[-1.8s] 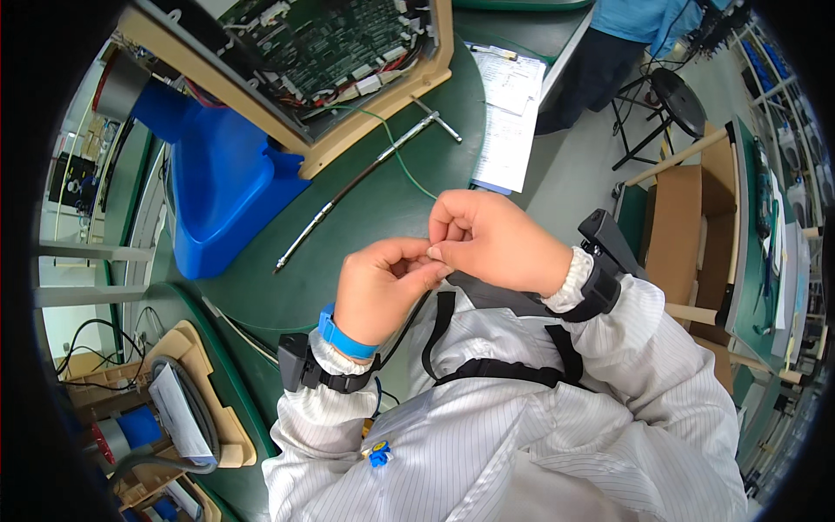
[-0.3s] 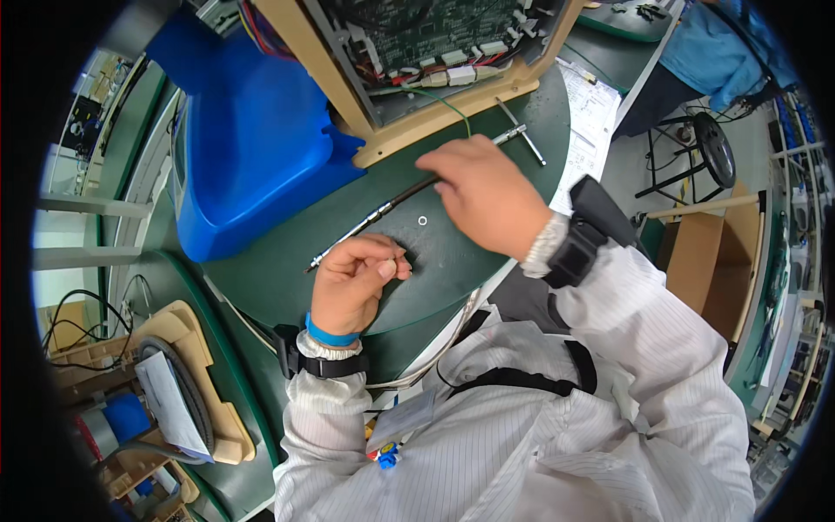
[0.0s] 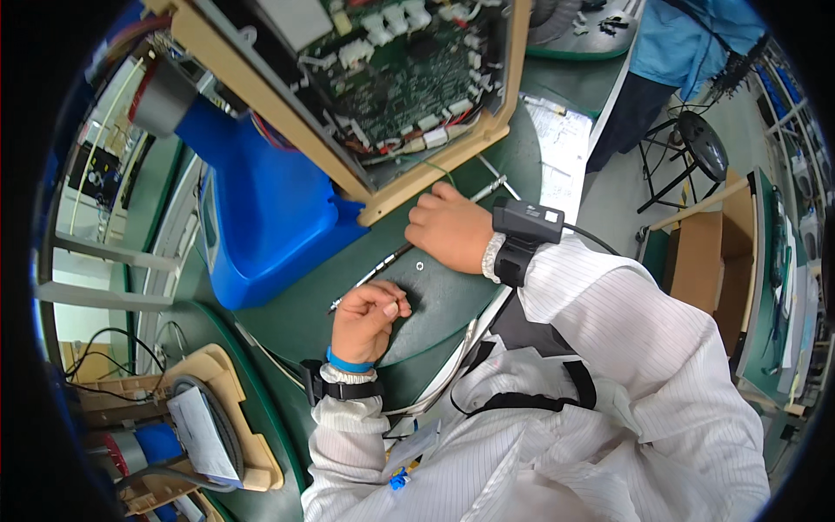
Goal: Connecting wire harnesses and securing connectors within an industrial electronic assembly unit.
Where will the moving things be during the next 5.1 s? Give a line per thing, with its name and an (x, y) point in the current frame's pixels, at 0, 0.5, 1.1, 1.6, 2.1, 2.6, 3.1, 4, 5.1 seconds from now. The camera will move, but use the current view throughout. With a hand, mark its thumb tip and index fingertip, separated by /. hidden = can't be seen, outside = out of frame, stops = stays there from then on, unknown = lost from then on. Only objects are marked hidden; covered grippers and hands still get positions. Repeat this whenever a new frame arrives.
flexible-shaft T-handle driver: (407, 248) (525, 275) (563, 340) (569, 348) (611, 328) (621, 323) (662, 305) (678, 304) (636, 320)
yellow-green ground wire with ring terminal: (445, 172) (445, 172) (445, 172) (445, 172) (445, 172) (445, 172) (490, 264) (678, 178) (544, 251)
small screw: (397, 301) (367, 287) (403, 291) (453, 288) (528, 286) (597, 283) (654, 279) (671, 275) (624, 302)
left hand: (392, 307)/(389, 303) (356, 293)/(363, 281) (392, 294)/(403, 280) (447, 289)/(455, 282) (592, 300)/(600, 287) (610, 304)/(611, 298) (473, 262)/(489, 247) (793, 258)/(778, 195) (612, 307)/(610, 301)
right hand: (430, 242)/(426, 240) (564, 283)/(546, 266) (583, 352)/(577, 339) (570, 359)/(564, 306) (609, 342)/(611, 284) (616, 335)/(612, 288) (654, 318)/(653, 275) (668, 317)/(670, 272) (639, 343)/(631, 294)

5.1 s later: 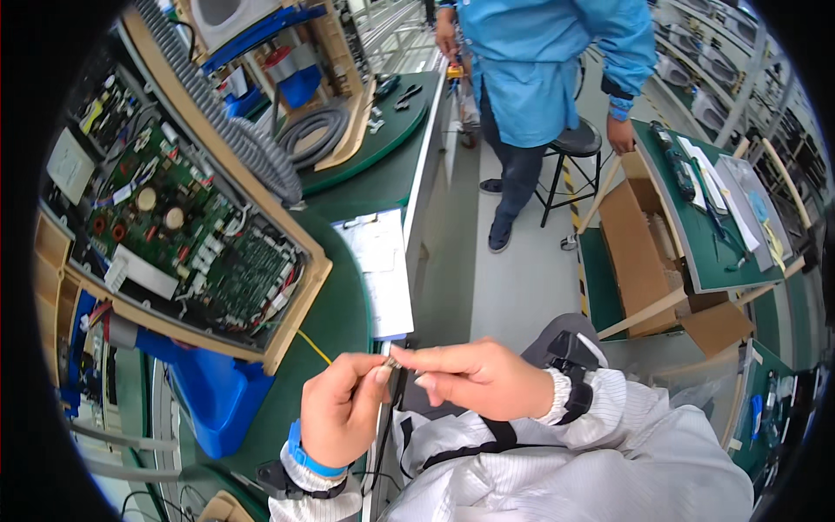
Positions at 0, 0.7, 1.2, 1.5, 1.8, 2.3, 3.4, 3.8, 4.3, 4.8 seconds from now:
flexible-shaft T-handle driver: (412, 371) (438, 362) (452, 366) (453, 366) (478, 347) (476, 343) (452, 371) (424, 383) stops
yellow-green ground wire with ring terminal: (322, 355) (355, 341) (361, 345) (355, 354) (374, 380) (366, 381) (362, 388) (337, 352) (348, 356) (340, 358)
small screw: (393, 363) (418, 360) (434, 358) (434, 359) (446, 347) (460, 333) (434, 362) hidden hidden hidden
left hand: (382, 371)/(382, 367) (403, 356)/(405, 361) (418, 366)/(424, 358) (422, 368)/(427, 358) (350, 355)/(344, 333) (314, 388)/(309, 384) (309, 377)/(307, 375) (391, 376)/(389, 370) (400, 378)/(401, 373) (403, 373)/(404, 374)
right hand: (434, 385)/(399, 354) (446, 374)/(422, 340) (460, 379)/(434, 350) (463, 379)/(435, 352) (482, 363)/(461, 332) (481, 357)/(460, 328) (459, 380)/(434, 354) (436, 391)/(410, 367) (439, 386)/(414, 364) (437, 391)/(415, 360)

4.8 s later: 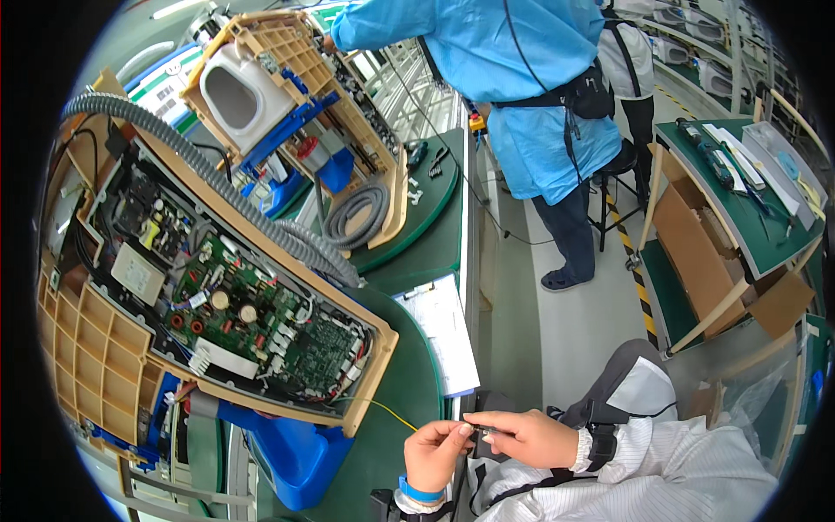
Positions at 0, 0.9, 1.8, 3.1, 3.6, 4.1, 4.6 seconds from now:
flexible-shaft T-handle driver: (485, 432) (517, 413) (495, 327) (535, 337) (541, 342) (535, 340) (507, 343)
yellow-green ground wire with ring terminal: (404, 422) (429, 438) (385, 396) (392, 405) (398, 407) (397, 404) (377, 405)
small screw: hidden hidden (415, 290) (441, 310) (448, 313) (447, 311) (414, 310)
left hand: (464, 428)/(465, 428) (406, 449)/(397, 441) (375, 480)/(368, 473) (175, 327)/(180, 331) (176, 332)/(175, 334) (159, 364)/(157, 358) (147, 376)/(148, 350)
right hand: (494, 440)/(472, 416) (519, 413)/(496, 394) (442, 300)/(411, 282) (474, 318)/(437, 306) (479, 324)/(443, 310) (478, 319)/(440, 307) (447, 321)/(408, 308)

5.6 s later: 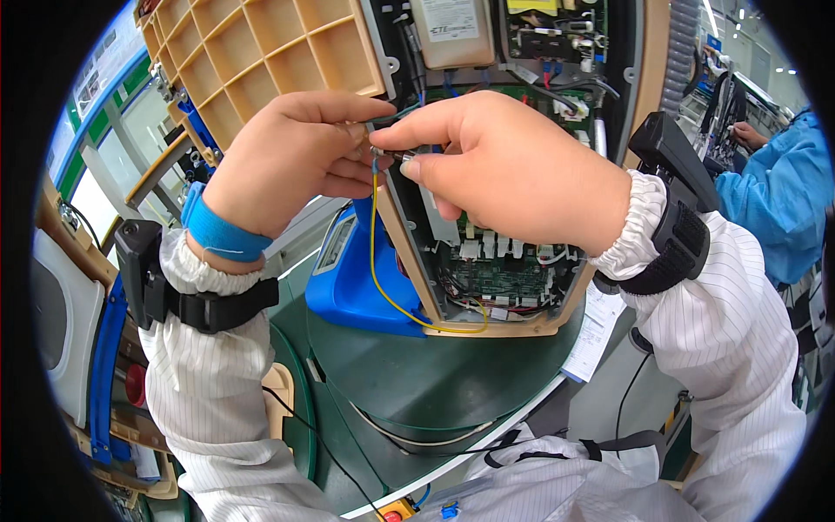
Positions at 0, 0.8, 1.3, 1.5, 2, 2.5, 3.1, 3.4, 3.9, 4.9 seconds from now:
flexible-shaft T-handle driver: (403, 158) (398, 170) (460, 220) (512, 269) (590, 193) (618, 178) (611, 198) (588, 191) (577, 178) (578, 190)
yellow-green ground wire with ring terminal: (388, 299) (367, 305) (376, 306) (377, 301) (411, 274) (463, 240) (480, 198) (482, 189) (474, 185) (494, 181)
short green ground wire: (398, 115) (388, 127) (389, 132) (388, 132) (389, 128) (389, 125) (401, 100) (388, 106) hidden hidden
left hand: (360, 130)/(388, 115) (353, 138)/(360, 142) (371, 148)/(364, 147) (360, 137)/(357, 140) (354, 150)/(360, 144) (375, 145)/(390, 132) (395, 109)/(407, 110) (383, 113)/(396, 114) (386, 116)/(395, 105) (373, 109)/(388, 108)
right hand: (419, 167)/(392, 150) (400, 196)/(408, 182) (454, 236)/(456, 200) (687, 240)/(660, 210) (756, 244)/(715, 237) (791, 239)/(756, 220) (767, 301)/(741, 269) (749, 287)/(724, 258) (724, 270)/(700, 247) (712, 278)/(685, 260)

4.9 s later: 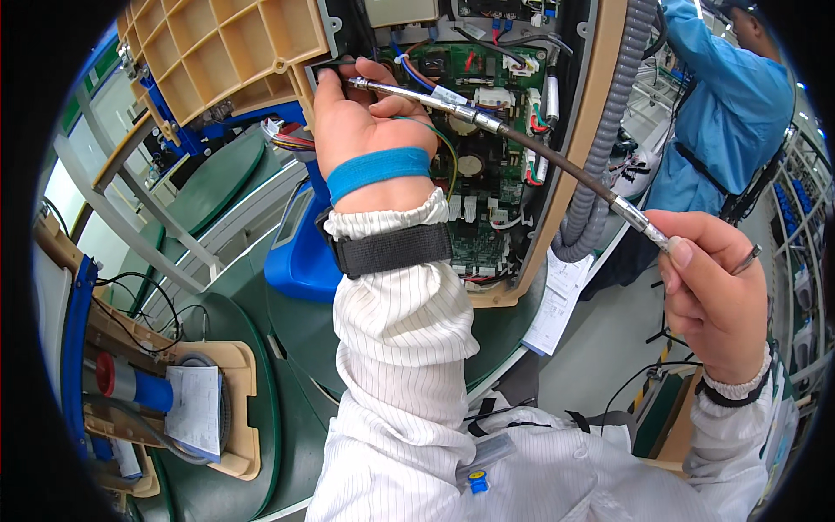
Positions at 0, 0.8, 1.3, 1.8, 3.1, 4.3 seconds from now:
flexible-shaft T-handle driver: (528, 144) (531, 143) (525, 134) (531, 125) (586, 91) (559, 118)
yellow-green ground wire with ring terminal: (445, 141) (439, 138) (427, 142) (433, 140) (429, 159) (437, 133)
short green ground wire: hidden hidden hidden hidden (337, 82) (357, 54)
left hand: (323, 72)/(337, 69) (337, 70)/(346, 70) (332, 91)/(338, 78) (335, 89)/(342, 76) (334, 99)/(356, 85) (332, 68)/(351, 68)
right hand: (680, 242)/(650, 223) (673, 239)/(645, 220) (677, 228)/(651, 211) (696, 221)/(668, 204) (804, 191)/(773, 160) (756, 230)/(730, 210)

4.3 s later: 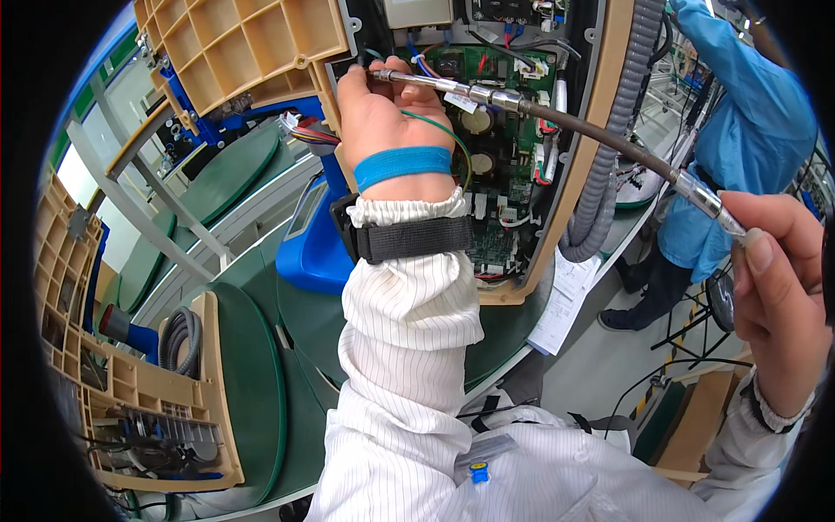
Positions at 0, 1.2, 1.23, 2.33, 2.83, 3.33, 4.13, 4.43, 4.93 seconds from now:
flexible-shaft T-handle driver: (561, 119) (563, 154) (562, 158) (536, 204) (509, 348) (455, 291) (466, 213) (445, 194) (434, 185)
yellow-green ground wire with ring terminal: (447, 132) (425, 172) (420, 178) (391, 233) (420, 330) (434, 348) (453, 285) (390, 235) (376, 223)
small screw: hidden (364, 108) (365, 112) (351, 133) hidden hidden hidden hidden hidden
short green ground wire: (373, 55) (356, 88) (356, 88) (356, 88) (356, 88) (356, 88) (377, 80) (361, 75) (368, 75)
left hand: (349, 67)/(367, 68) (358, 115)/(373, 105) (355, 119)/(373, 108) (328, 128)/(351, 126) (366, 206)/(377, 202) (414, 276)/(416, 262) (365, 107)/(358, 98) (345, 92)/(350, 90) (356, 102)/(360, 96)
right hand: (751, 226)/(727, 207) (734, 246)/(710, 231) (729, 247)/(705, 232) (677, 292)/(659, 275) (606, 394)/(542, 348) (472, 312)/(424, 255) (472, 222)/(438, 173) (408, 166)/(373, 128) (392, 152)/(370, 130)

